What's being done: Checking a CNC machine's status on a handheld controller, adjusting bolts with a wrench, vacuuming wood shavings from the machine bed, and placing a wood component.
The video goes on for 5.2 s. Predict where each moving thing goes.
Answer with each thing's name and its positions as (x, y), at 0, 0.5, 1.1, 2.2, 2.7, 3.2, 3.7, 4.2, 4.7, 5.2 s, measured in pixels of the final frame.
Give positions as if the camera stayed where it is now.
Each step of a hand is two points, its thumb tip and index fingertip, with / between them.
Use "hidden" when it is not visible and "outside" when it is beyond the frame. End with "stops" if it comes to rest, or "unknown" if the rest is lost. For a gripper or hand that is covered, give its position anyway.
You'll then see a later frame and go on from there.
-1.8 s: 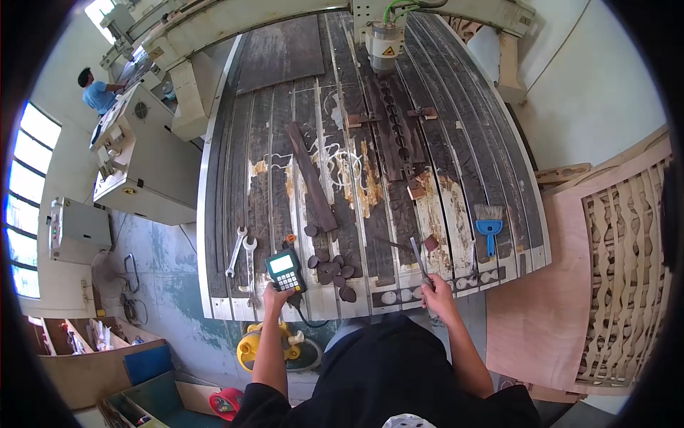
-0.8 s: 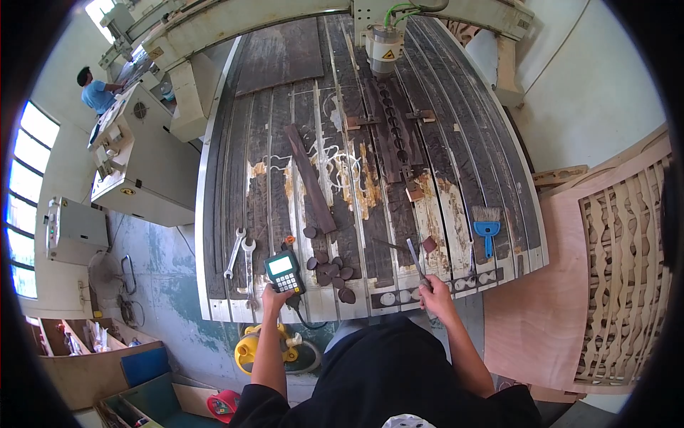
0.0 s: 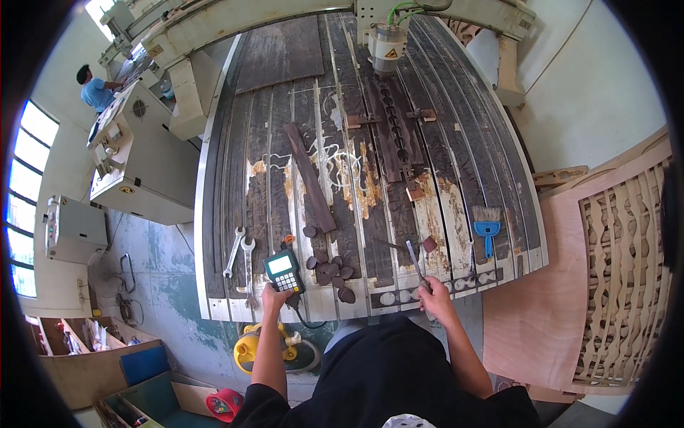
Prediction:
handheld CNC controller with keypad: (282, 273) (282, 273) (283, 272) (284, 272) (286, 272) (280, 279) (284, 275) (313, 271) (316, 273) (323, 269)
long flat chisel: (417, 267) (418, 267) (419, 267) (417, 266) (413, 266) (404, 263) (387, 267) (363, 277) (390, 276) (396, 280)
left hand: (291, 291)/(277, 286) (292, 290)/(278, 285) (289, 290)/(278, 284) (290, 290)/(280, 283) (295, 288)/(279, 284) (293, 295)/(289, 286) (300, 300)/(292, 284) (329, 300)/(318, 279) (330, 301)/(320, 282) (335, 298)/(323, 278)
right hand: (420, 288)/(421, 280) (421, 288)/(422, 279) (421, 289)/(422, 279) (420, 286)/(421, 277) (416, 286)/(416, 280) (409, 284)/(409, 275) (393, 289)/(394, 279) (347, 295)/(353, 289) (378, 292)/(379, 290) (387, 297)/(389, 296)

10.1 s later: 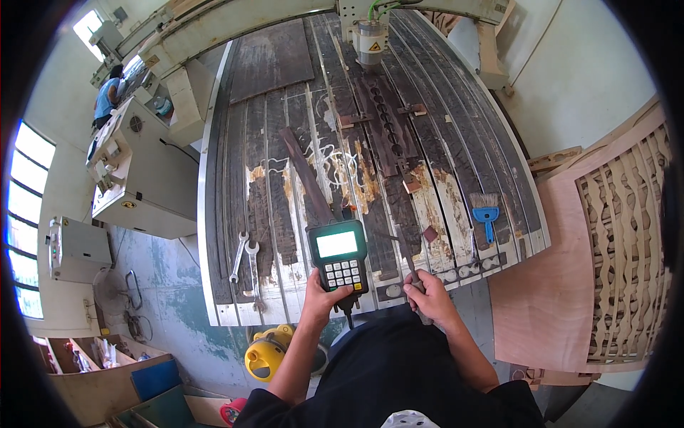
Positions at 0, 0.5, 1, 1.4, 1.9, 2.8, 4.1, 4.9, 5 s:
handheld CNC controller with keypad: (339, 260) (339, 260) (339, 259) (340, 259) (337, 257) (338, 256) (339, 257) (316, 255) (316, 255)

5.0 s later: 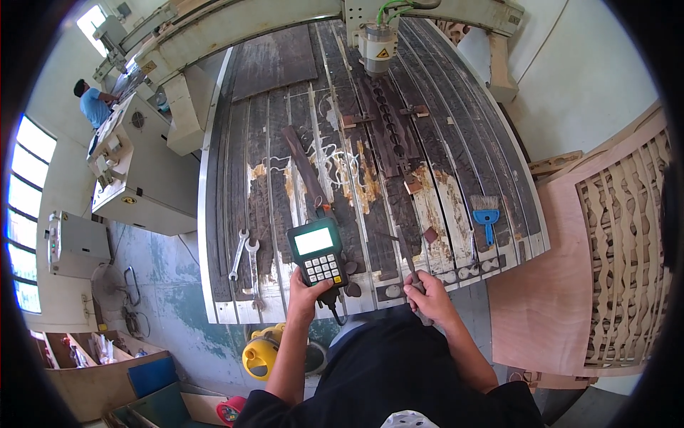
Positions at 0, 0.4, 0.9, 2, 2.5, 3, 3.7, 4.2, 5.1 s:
handheld CNC controller with keypad: (316, 254) (317, 255) (329, 255) (333, 254) (336, 255) (339, 256) (349, 259) stops
long flat chisel: (411, 267) (411, 269) (392, 271) (392, 269) (393, 269) hidden hidden hidden hidden
left hand: (332, 281)/(321, 264) (327, 275)/(319, 262) (336, 277)/(328, 263) (340, 284)/(329, 258) (331, 274)/(331, 258) (334, 275)/(332, 258) (342, 278)/(338, 263) stops
right hand: (405, 286)/(406, 287) (405, 286)/(406, 286) (383, 284)/(385, 282) (385, 283)/(386, 282) (386, 283)/(387, 282) (348, 267)/(369, 256) (350, 267)/(365, 251) stops

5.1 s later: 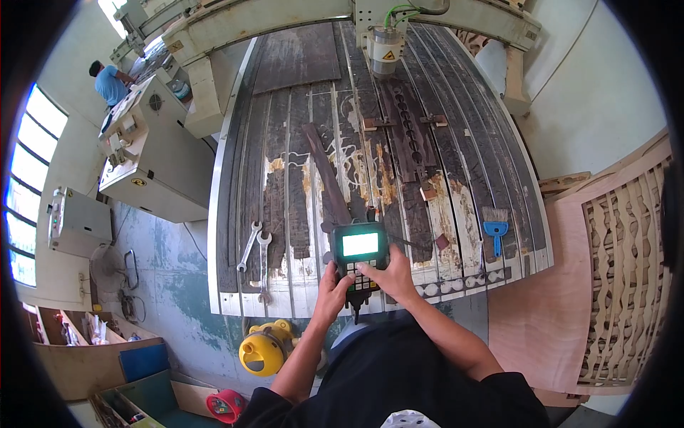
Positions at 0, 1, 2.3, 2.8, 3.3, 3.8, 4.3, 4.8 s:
handheld CNC controller with keypad: (360, 257) (351, 260) (305, 242) stops
left hand: (352, 275)/(349, 262) (343, 276)/(339, 263) (297, 257)/(288, 258) (263, 305)/(260, 305) (268, 289)/(259, 283) (291, 289)/(279, 281) (299, 316)/(286, 311) (335, 343)/(323, 340)
right hand: (361, 266)/(377, 251) (355, 265)/(370, 254) (405, 258)/(413, 247) (455, 274)/(460, 268) (444, 297)/(453, 288) (443, 301)/(454, 287) (449, 289)/(453, 282) (450, 288)/(451, 283)

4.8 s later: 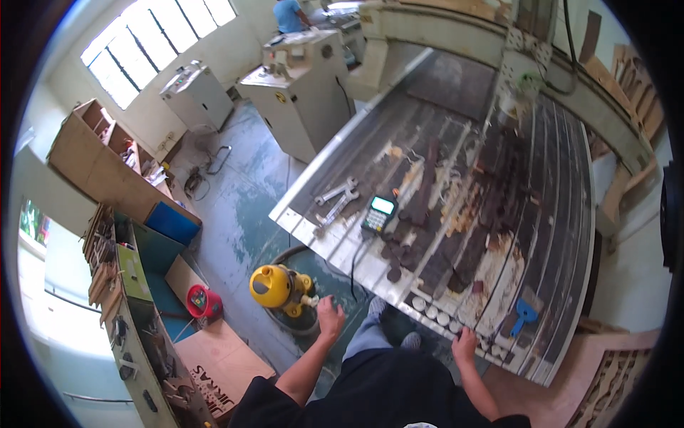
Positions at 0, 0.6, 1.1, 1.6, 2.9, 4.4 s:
small steel wrench: (500, 327) (500, 327) (496, 319) (499, 325) (490, 244) (481, 234)
left hand: (336, 306)/(330, 297) (337, 327)/(335, 321) (371, 310)/(372, 302) (450, 223)/(451, 212) (450, 215)/(441, 198) (450, 216)/(442, 198)
right hand: (455, 336)/(460, 331) (471, 345)/(481, 339) (485, 326)/(490, 327) (495, 327)/(494, 328) (484, 261)/(480, 260) (470, 244)/(467, 242)

